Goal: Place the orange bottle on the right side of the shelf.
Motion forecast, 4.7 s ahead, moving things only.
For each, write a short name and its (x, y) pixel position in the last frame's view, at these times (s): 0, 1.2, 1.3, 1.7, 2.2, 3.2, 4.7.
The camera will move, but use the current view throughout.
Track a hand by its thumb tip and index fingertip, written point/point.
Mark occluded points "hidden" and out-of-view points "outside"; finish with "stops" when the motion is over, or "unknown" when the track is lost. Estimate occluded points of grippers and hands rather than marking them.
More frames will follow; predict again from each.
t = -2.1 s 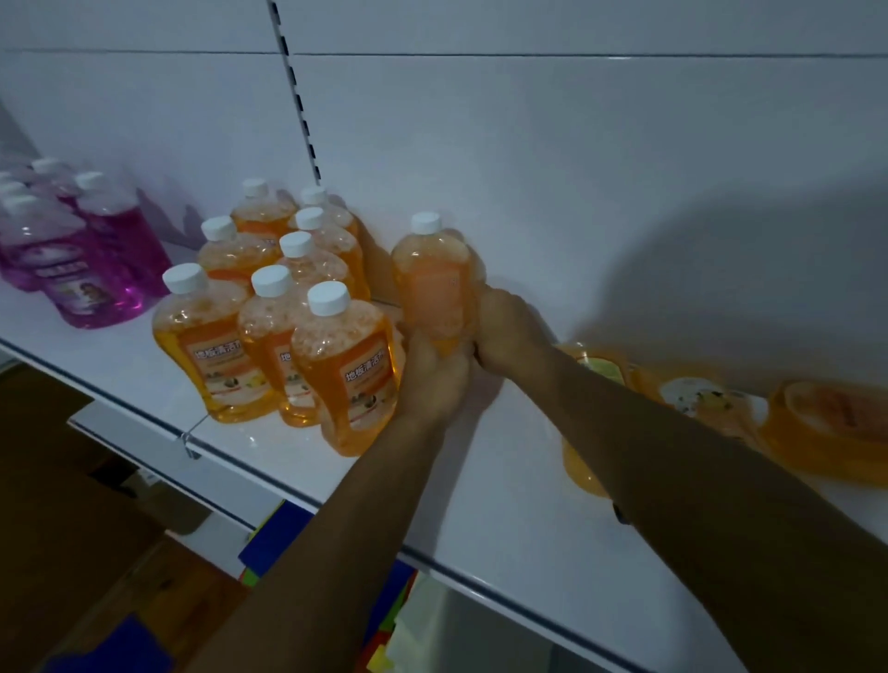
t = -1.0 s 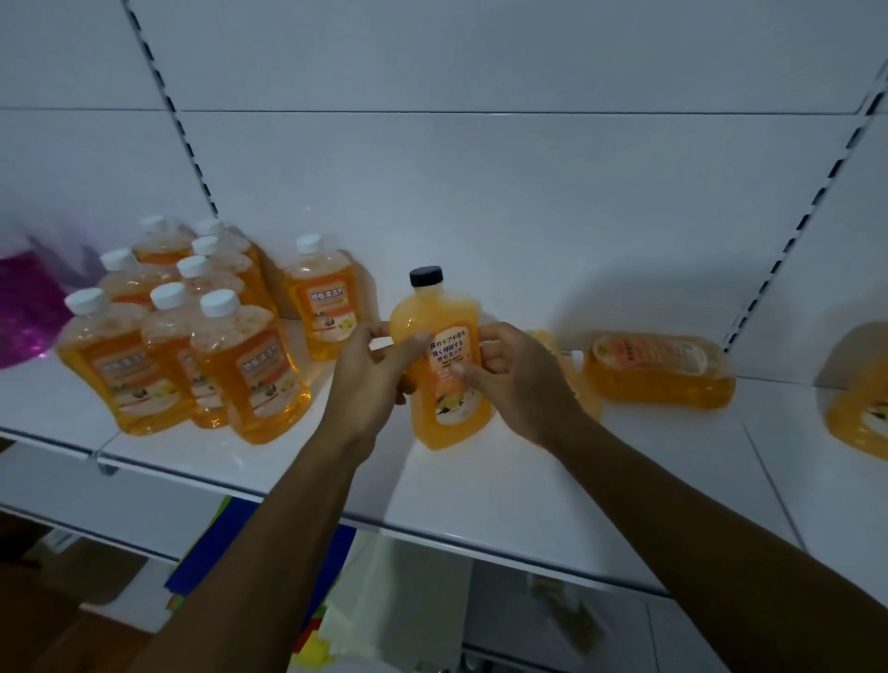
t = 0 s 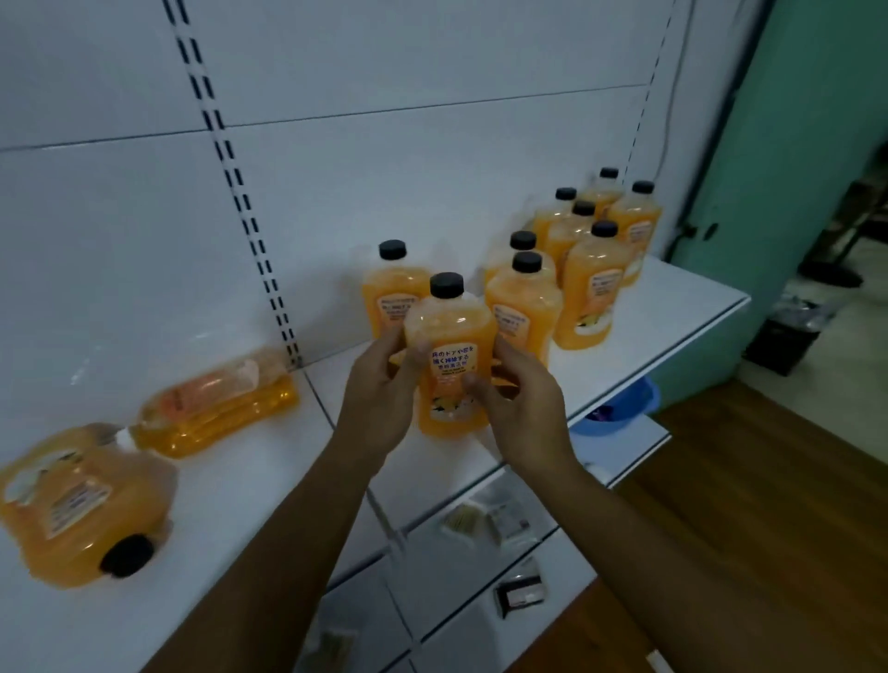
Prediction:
orange bottle with white cap: (215, 404) (215, 404) (215, 404) (215, 404) (215, 404) (215, 404) (86, 446)
orange bottle with black cap: (450, 361) (483, 359) stops
orange bottle with black cap: (83, 502) (67, 510) (74, 507) (68, 514) (48, 467) (366, 372) (395, 352)
left hand: (425, 334)/(435, 321) outside (10, 593)/(9, 496) (106, 583)/(65, 495) (44, 492)/(32, 457) (395, 400)/(356, 350) (49, 457)/outside
right hand: (469, 372)/(471, 338) (132, 463)/(93, 449) (144, 465)/(98, 460) (166, 480)/(106, 469) (18, 545)/(99, 391) (386, 368)/(383, 339) (97, 437)/(77, 451)

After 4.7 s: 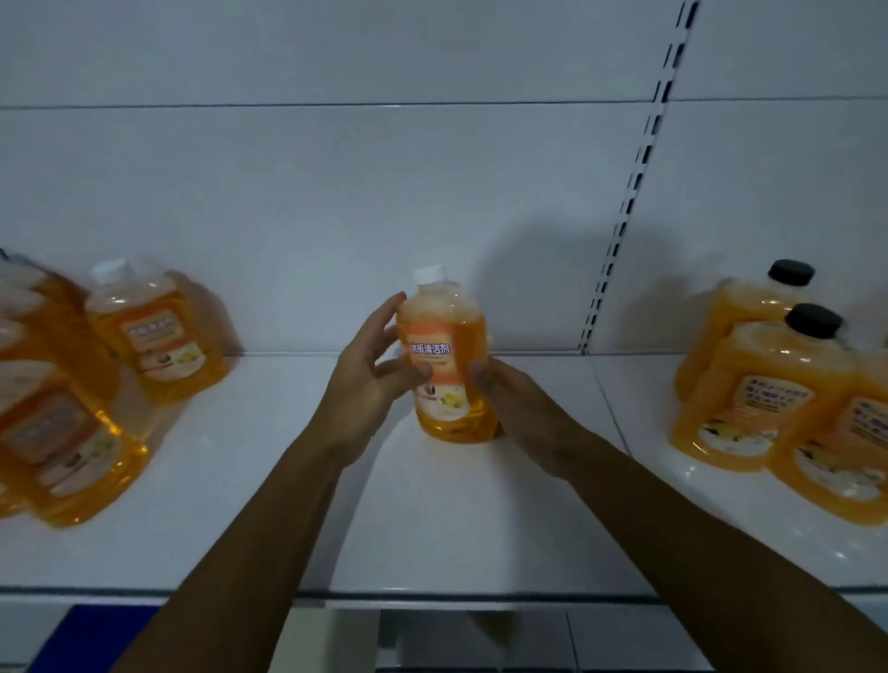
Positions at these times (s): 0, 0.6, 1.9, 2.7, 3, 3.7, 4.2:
orange bottle with white cap: (153, 333) (153, 333) (153, 333) (153, 333) (154, 325) (425, 364) (466, 344)
orange bottle with white cap: (447, 361) (222, 393) (477, 314) (467, 300) stops
left hand: (428, 359)/(408, 294) (242, 407)/(187, 337) (470, 335)/(456, 308) (197, 360)/(93, 333) (188, 366)/(147, 337) (412, 376)/(400, 350) (440, 386)/(430, 358)
right hand: (469, 360)/(438, 361) (258, 387)/(249, 371) (483, 330)/(491, 323) (260, 376)/(268, 336) (149, 353)/(154, 322) (439, 381)/(466, 364) (498, 374)/(530, 353)

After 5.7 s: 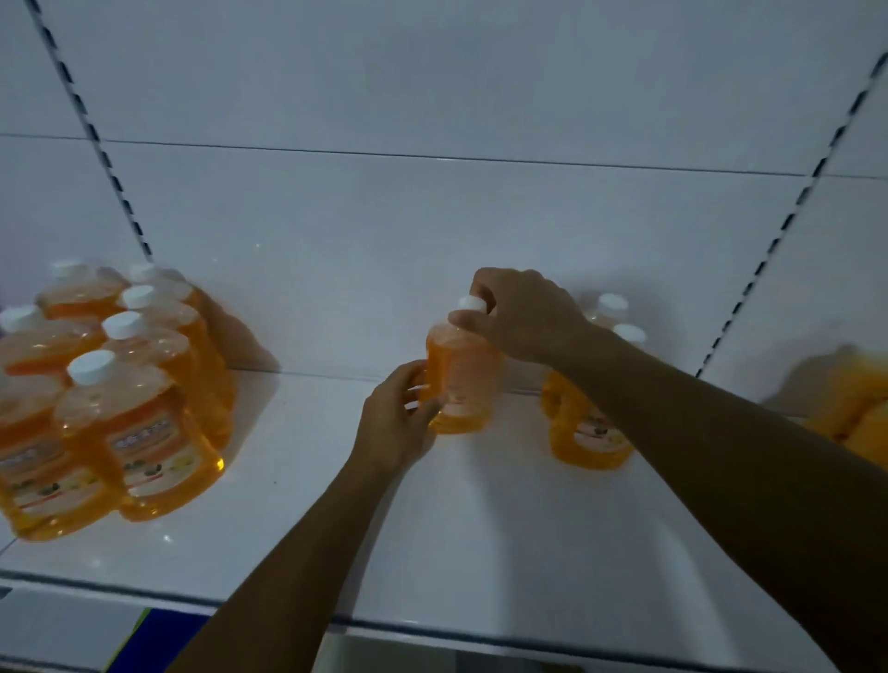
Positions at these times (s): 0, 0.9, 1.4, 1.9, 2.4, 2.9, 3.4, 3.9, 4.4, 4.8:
orange bottle with white cap: (463, 370) (466, 334) stops
orange bottle with white cap: (139, 437) (139, 437) (144, 429) (268, 406) (373, 350) (386, 341) (402, 364) (490, 388) (493, 379) (477, 385)
left hand: (447, 390)/(435, 364) (380, 394)/(377, 378) (127, 472)/(89, 463) (252, 441)/(236, 416) (362, 392)/(348, 372) (386, 389)/(377, 364) (399, 396)/(381, 382) (488, 424)/(453, 381) (474, 422)/(438, 380) (300, 443)/(279, 419)
right hand: (450, 311)/(477, 308) (369, 297)/(377, 271) (99, 390)/(109, 335) (260, 368)/(267, 341) (385, 317)/(387, 297) (397, 308)/(401, 298) (408, 329)/(415, 308) (506, 355)/(515, 337) (492, 333)/(504, 289) (294, 361)/(302, 324)

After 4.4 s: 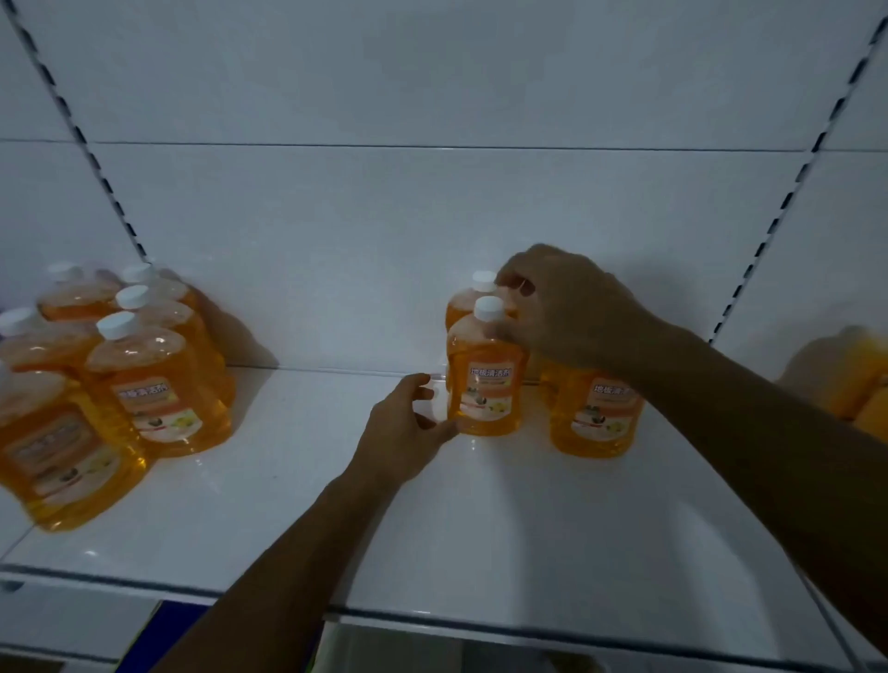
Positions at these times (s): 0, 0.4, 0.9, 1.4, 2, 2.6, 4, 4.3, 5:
orange bottle with white cap: (487, 370) (459, 370) stops
orange bottle with white cap: (53, 451) (53, 451) (49, 442) (129, 451) (368, 360) (382, 335) (332, 318) stops
orange bottle with white cap: (157, 387) (157, 387) (157, 387) (157, 387) (157, 387) (157, 387) (335, 376) (375, 371) (323, 367)
left hand: (470, 415)/(434, 373) (294, 439)/(274, 416) (52, 492)/outside (115, 491)/(115, 460) (355, 380)/(356, 359) (373, 367)/(370, 345) (346, 406)/(337, 390) (383, 402)/(371, 389) (165, 411)/(154, 401)
right hand: (483, 324)/(495, 279) (283, 358)/(291, 321) (24, 407)/(14, 356) (93, 431)/(118, 388) (369, 331)/(374, 294) (388, 306)/(396, 275) (343, 336)/(337, 306) (389, 331)/(381, 301) (207, 326)/(209, 277)

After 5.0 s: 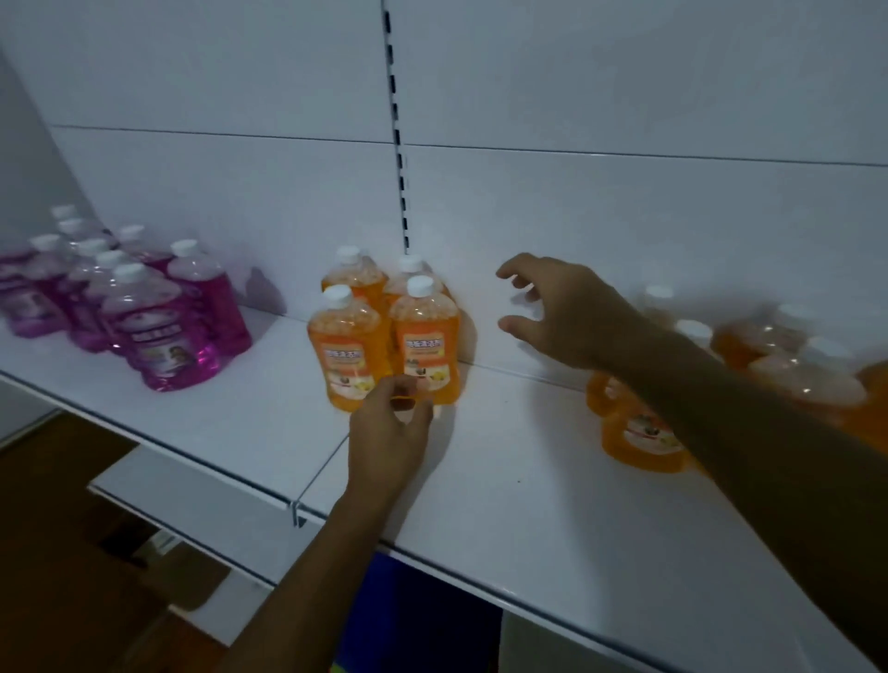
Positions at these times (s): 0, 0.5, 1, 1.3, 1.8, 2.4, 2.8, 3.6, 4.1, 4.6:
orange bottle with white cap: (351, 350) (341, 355) (400, 380) (503, 394) (539, 357) (518, 320) stops
orange bottle with white cap: (426, 341) (426, 341) (426, 341) (426, 341) (426, 341) (426, 341) (421, 341) (542, 371) (542, 379) (542, 379)
orange bottle with white cap: (412, 280) (412, 280) (412, 280) (412, 280) (412, 280) (412, 280) (412, 280) (412, 280) (412, 280) (426, 316)
left hand: (428, 395)/(420, 384) (361, 386)/(327, 364) (406, 417)/(384, 397) (491, 433)/(463, 412) (526, 387)/(501, 377) (497, 391)/(489, 391) (421, 375)/(406, 358) (528, 396)/(510, 375) (399, 361)/(381, 344) (424, 353)/(414, 330)
right hand: (497, 324)/(499, 277) (331, 319)/(319, 281) (396, 339)/(391, 311) (497, 353)/(492, 322) (543, 312)/(531, 284) (507, 288)/(516, 251) (421, 315)/(415, 270) (535, 333)/(537, 294) (425, 295)/(426, 248) (435, 282)/(426, 257)

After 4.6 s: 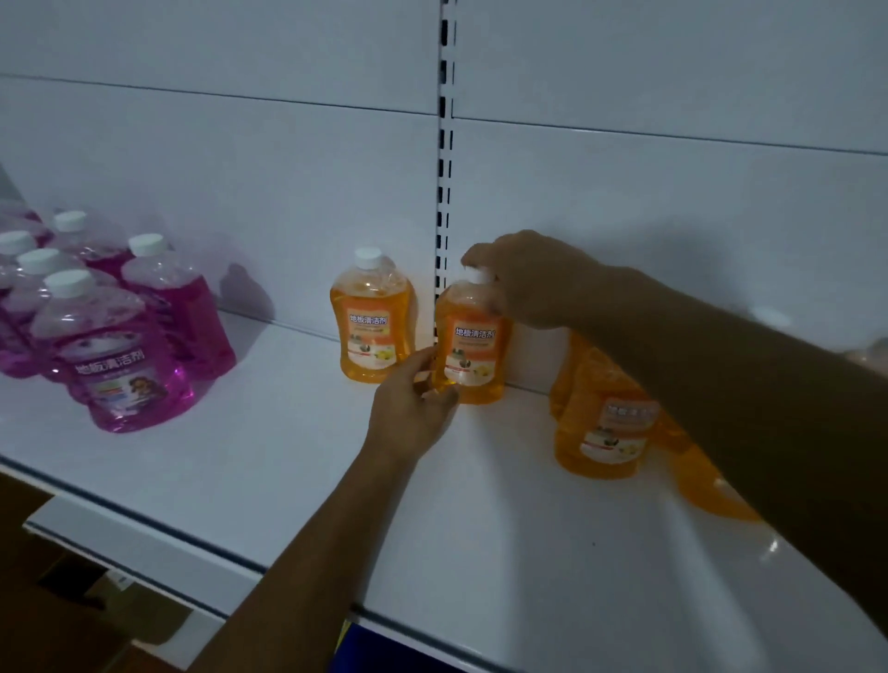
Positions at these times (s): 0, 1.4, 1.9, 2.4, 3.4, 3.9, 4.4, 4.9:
orange bottle with white cap: (472, 337) hidden hidden (522, 297) stops
orange bottle with white cap: (373, 318) (396, 352) (504, 379) (507, 374) (511, 375) (523, 377) (526, 381) (539, 382)
left hand: (462, 377)/(446, 347) (390, 386)/(365, 358) (492, 407)/(466, 379) (499, 409)/(464, 381) (527, 351)/(519, 335) (532, 346)/(528, 326) (512, 396)/(490, 413) (716, 516)/(718, 510)
right hand: (482, 294)/(468, 261) (395, 329)/(386, 272) (508, 346)/(505, 292) (532, 319)/(546, 255) (594, 442)/(601, 458) (606, 447)/(606, 452) (800, 523)/(817, 517) (733, 463)/(772, 425)

